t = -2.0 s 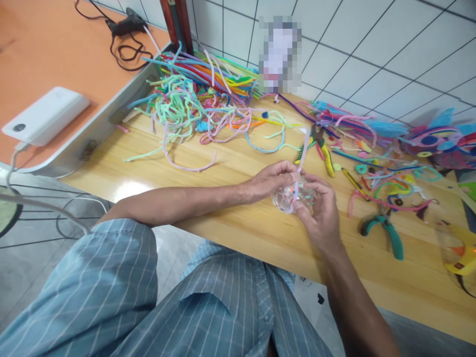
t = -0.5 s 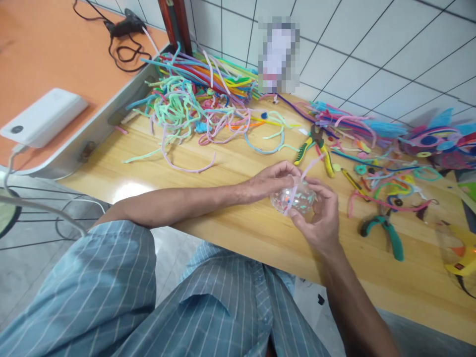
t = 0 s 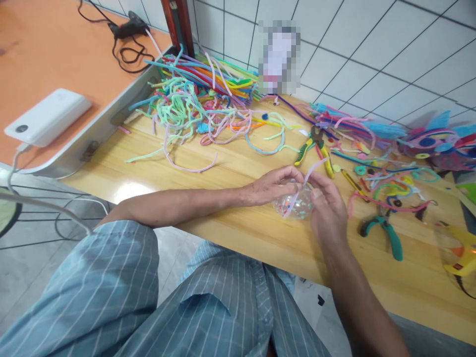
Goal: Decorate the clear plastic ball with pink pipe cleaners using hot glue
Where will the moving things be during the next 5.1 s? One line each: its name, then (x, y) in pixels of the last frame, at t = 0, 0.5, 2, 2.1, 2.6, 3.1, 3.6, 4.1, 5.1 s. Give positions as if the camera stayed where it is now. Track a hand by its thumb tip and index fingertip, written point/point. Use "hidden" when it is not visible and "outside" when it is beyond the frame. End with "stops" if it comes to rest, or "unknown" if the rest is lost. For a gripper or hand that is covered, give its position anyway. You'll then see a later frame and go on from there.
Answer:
clear plastic ball: (295, 200) (296, 204) (305, 205) (303, 205) (303, 204) (301, 205) (300, 205) (304, 203) (306, 200)
pale pink pipe cleaner: (305, 181) (313, 182) (328, 188) (326, 187) (324, 187) (320, 188) (320, 188) (321, 191) (322, 196)
left hand: (309, 190)/(300, 185) (314, 197)/(303, 189) (309, 219)/(318, 193) (309, 220)/(317, 193) (309, 220)/(318, 193) (306, 223)/(316, 191) (315, 217)/(306, 192) (306, 227)/(320, 188) (308, 224)/(319, 185)
right hand: (309, 191)/(311, 177) (310, 182)/(308, 182) (321, 187)/(324, 192) (320, 187)/(323, 191) (317, 188)/(321, 192) (312, 189)/(315, 189) (312, 189)/(318, 189) (316, 190)/(317, 191) (327, 188)/(324, 194)

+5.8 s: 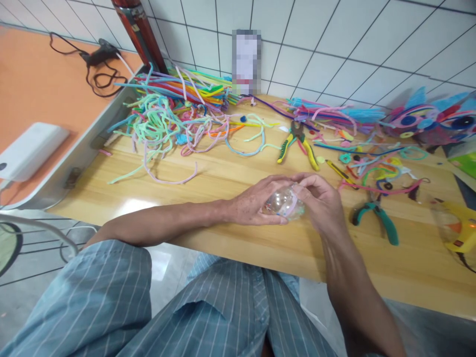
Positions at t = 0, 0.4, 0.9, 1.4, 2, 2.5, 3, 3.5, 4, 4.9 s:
clear plastic ball: (284, 201) (283, 200) (284, 196) (283, 194) stops
pale pink pipe cleaner: (295, 196) (292, 196) (284, 192) stops
left hand: (284, 229)/(299, 186) (283, 227)/(296, 181) (284, 218)/(296, 178) (284, 220)/(295, 178) (282, 215)/(296, 181) (283, 217)/(292, 181) (286, 214)/(293, 192) stops
right hand: (291, 189)/(297, 190) (289, 189)/(295, 178) (277, 199)/(290, 177) (280, 198)/(291, 176) (280, 198)/(288, 176) (279, 199)/(288, 177) (279, 198)/(289, 177) stops

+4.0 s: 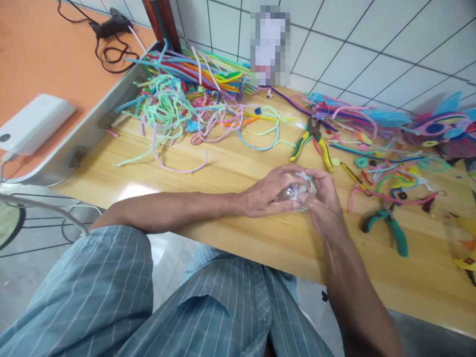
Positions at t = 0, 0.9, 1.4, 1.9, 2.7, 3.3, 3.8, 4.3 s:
yellow hot glue gun: (468, 248) (468, 248) (468, 248) (468, 248) (468, 248) (432, 231) (393, 213) (361, 202)
left hand: (298, 210)/(310, 186) (297, 211)/(308, 187) (297, 212)/(307, 188) (297, 216)/(309, 191) (292, 205)/(301, 186) (295, 207)/(302, 183) (296, 201)/(302, 176) (295, 200)/(302, 174)
right hand: (296, 193)/(304, 173) (296, 196)/(304, 175) (295, 196)/(304, 175) (296, 200)/(306, 178) (462, 221)/(444, 223) unknown

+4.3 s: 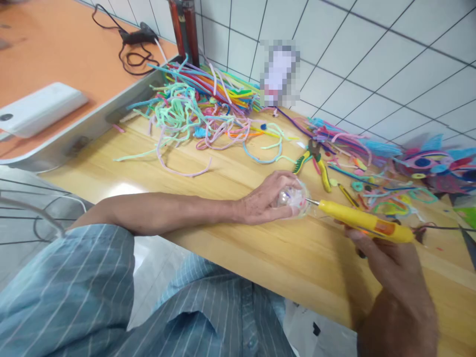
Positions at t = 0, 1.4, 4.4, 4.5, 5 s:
yellow hot glue gun: (362, 222) (337, 235) outside outside outside
right hand: (346, 228)/(347, 226) (335, 239)/(334, 226) (464, 263)/(463, 266) (439, 255)/(437, 257) (307, 228)/(308, 212)

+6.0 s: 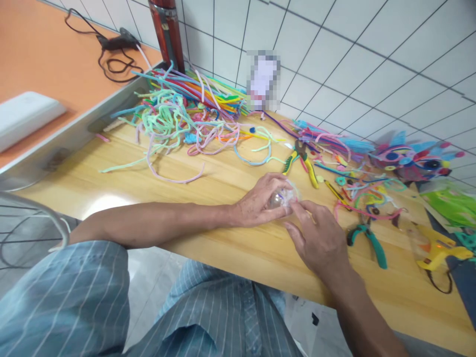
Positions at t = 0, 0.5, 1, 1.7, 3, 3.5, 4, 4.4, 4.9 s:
left hand: (290, 213)/(293, 191) (291, 214)/(294, 191) (290, 214)/(294, 191) (292, 217)/(296, 193) (290, 219)/(295, 196) stops
right hand: (287, 218)/(289, 202) (286, 219)/(287, 202) (286, 221)/(287, 203) (284, 220)/(287, 203) (285, 218)/(290, 206) (286, 218)/(290, 207) (285, 222)/(288, 207) (301, 219)/(294, 211) (301, 213)/(307, 217)

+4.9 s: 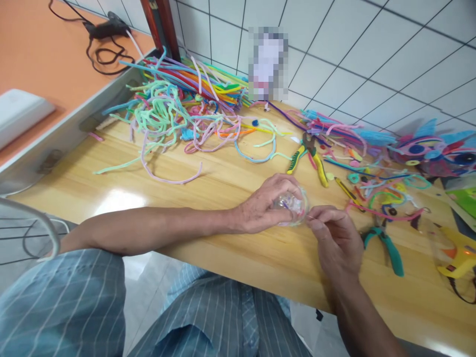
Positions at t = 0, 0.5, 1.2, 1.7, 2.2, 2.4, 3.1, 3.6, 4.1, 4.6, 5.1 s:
clear plastic ball: (291, 205) (288, 204) (291, 206) (290, 205) (290, 199) stops
pale pink pipe cleaner: (295, 205) (293, 204) (295, 207) (295, 206) (295, 199) (291, 197) stops
yellow utility knife: (348, 193) (348, 193) (348, 193) (365, 183) (391, 206) (328, 218) (302, 208) stops
left hand: (299, 217)/(301, 202) (298, 218)/(301, 202) (292, 218)/(302, 204) (298, 218)/(304, 203) (298, 211)/(300, 195) (297, 209)/(298, 193) (295, 206)/(297, 191) (295, 207)/(298, 192) (295, 208)/(299, 193) stops
right hand: (308, 218)/(315, 223) (311, 218)/(322, 222) (374, 197)/(372, 196) (367, 184)/(367, 188) (376, 216)/(366, 199) (332, 228)/(329, 210) (315, 223)/(314, 204) (318, 221)/(314, 201) (314, 223)/(313, 204) stops

